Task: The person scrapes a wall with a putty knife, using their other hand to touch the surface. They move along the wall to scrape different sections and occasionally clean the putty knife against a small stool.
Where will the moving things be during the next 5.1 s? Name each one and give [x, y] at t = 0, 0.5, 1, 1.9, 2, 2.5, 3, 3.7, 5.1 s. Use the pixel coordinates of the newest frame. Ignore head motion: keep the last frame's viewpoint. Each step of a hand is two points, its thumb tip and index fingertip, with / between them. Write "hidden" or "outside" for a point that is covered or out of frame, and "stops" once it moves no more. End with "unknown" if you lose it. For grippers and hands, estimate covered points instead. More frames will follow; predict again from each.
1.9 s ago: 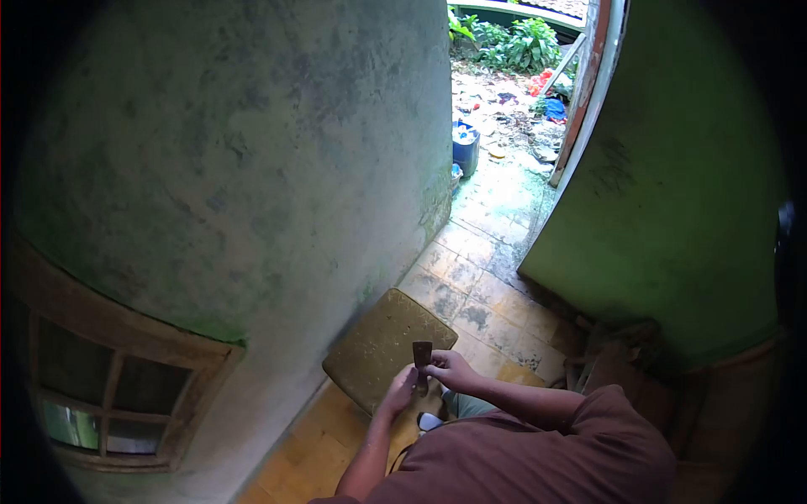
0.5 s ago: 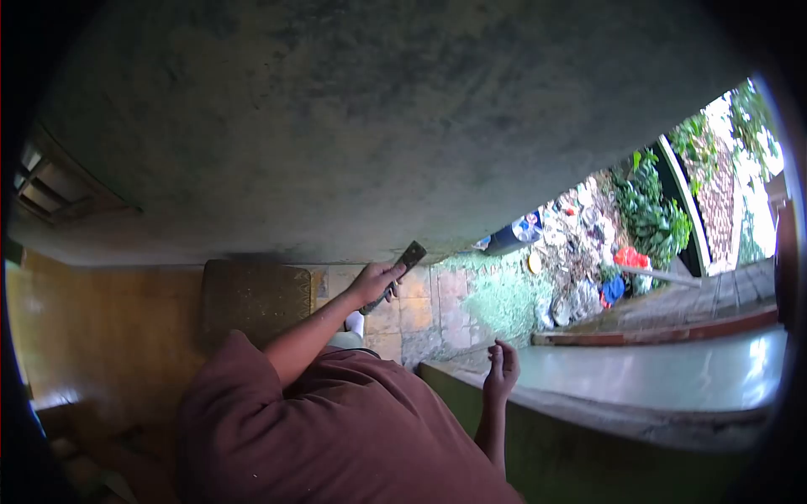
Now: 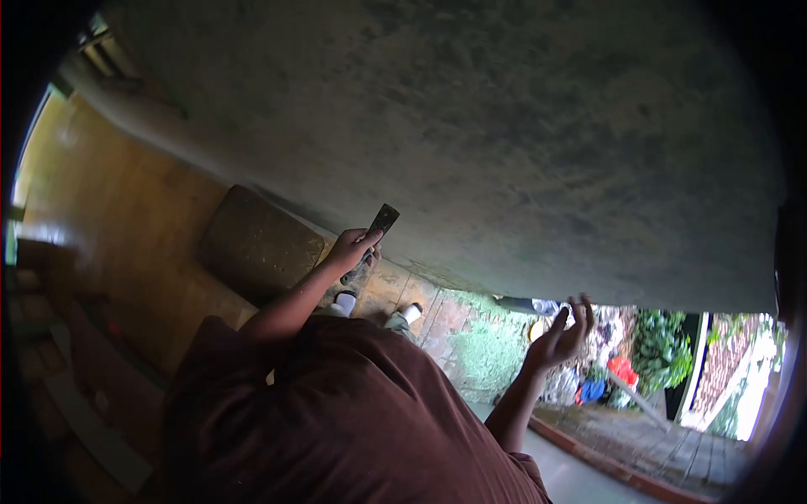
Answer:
metal putty knife: [373, 236] [376, 241] [382, 197] [376, 193] [361, 216] [360, 218] [382, 200] [376, 207] [360, 211]
left hand: [379, 233]/[378, 247] [383, 232]/[383, 246] [398, 192]/[385, 211] [391, 189]/[376, 206] [378, 211]/[364, 229] [380, 209]/[365, 226] [398, 202]/[381, 218] [392, 203]/[376, 221] [378, 202]/[362, 221]
right hand: [567, 308]/[572, 298] [596, 240]/[622, 229] [586, 234]/[606, 222] unknown

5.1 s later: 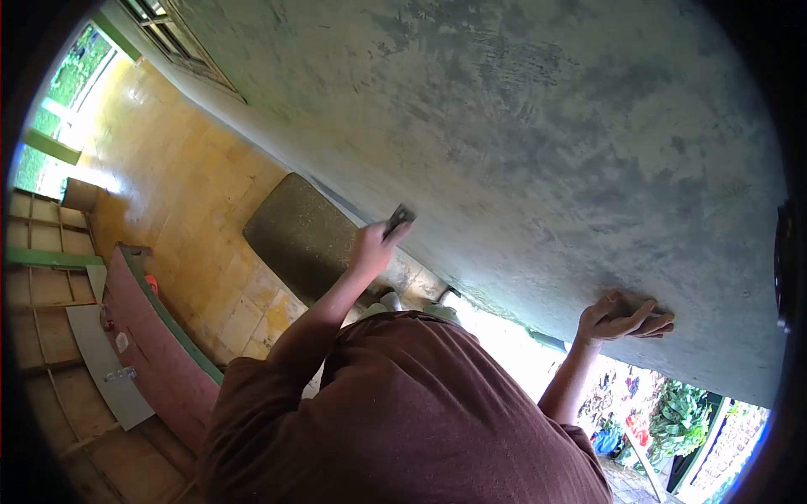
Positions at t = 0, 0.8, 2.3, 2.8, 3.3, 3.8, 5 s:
metal putty knife: [392, 228] [392, 234] [255, 339] [165, 377] [116, 313] [90, 263] [79, 135]
left hand: [411, 223]/[394, 238] [411, 232]/[396, 247] [262, 330]/[271, 336] [162, 376]/[167, 368] [110, 314]/[113, 309] [86, 271]/[89, 268] [111, 232]/[110, 236]
right hand: [614, 292]/[655, 300] [614, 292]/[655, 298] [294, 352]/[292, 334] [171, 359]/[176, 352] [122, 316]/[125, 310] [90, 258]/[96, 255] [78, 136]/[79, 139]

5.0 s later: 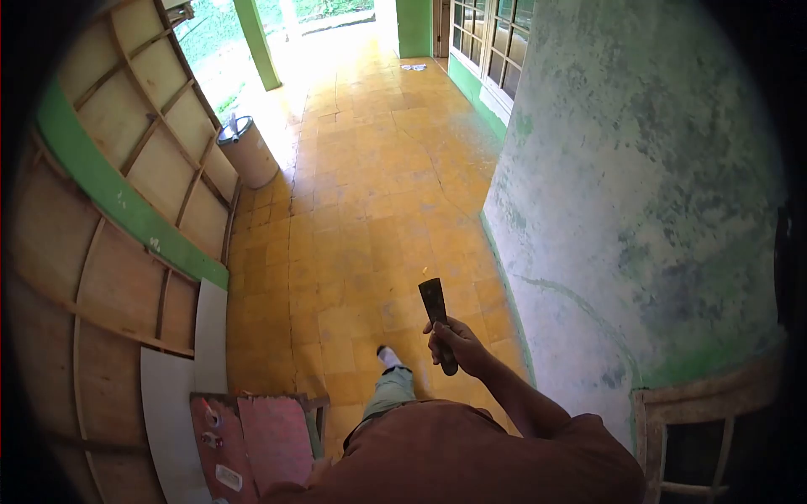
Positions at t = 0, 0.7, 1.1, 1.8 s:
metal putty knife: [440, 325] [441, 173] [463, 118] [478, 96]
left hand: [336, 449]/[329, 450] [344, 211]/[344, 217] [356, 203]/[353, 213] [404, 106]/[400, 113]
right hand: [437, 329]/[430, 331] [437, 171]/[433, 170] [464, 109]/[460, 119] [482, 91]/[476, 98]

